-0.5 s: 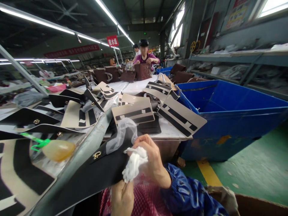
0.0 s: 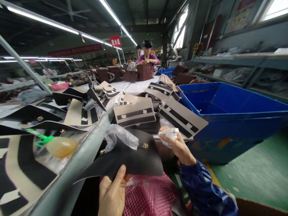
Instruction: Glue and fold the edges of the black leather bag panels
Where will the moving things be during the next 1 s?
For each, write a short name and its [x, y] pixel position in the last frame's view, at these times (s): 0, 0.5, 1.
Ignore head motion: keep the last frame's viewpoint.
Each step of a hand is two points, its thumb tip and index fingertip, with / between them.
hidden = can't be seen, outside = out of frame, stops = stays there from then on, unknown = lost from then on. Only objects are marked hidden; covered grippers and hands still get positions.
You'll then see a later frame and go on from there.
black leather panel with gold clasps: [107, 176] [117, 182] [109, 174]
crumpled white cloth: [169, 136] [143, 141] [136, 157]
right hand: [159, 134]/[160, 133] [141, 141]/[143, 136] [128, 161]/[131, 158]

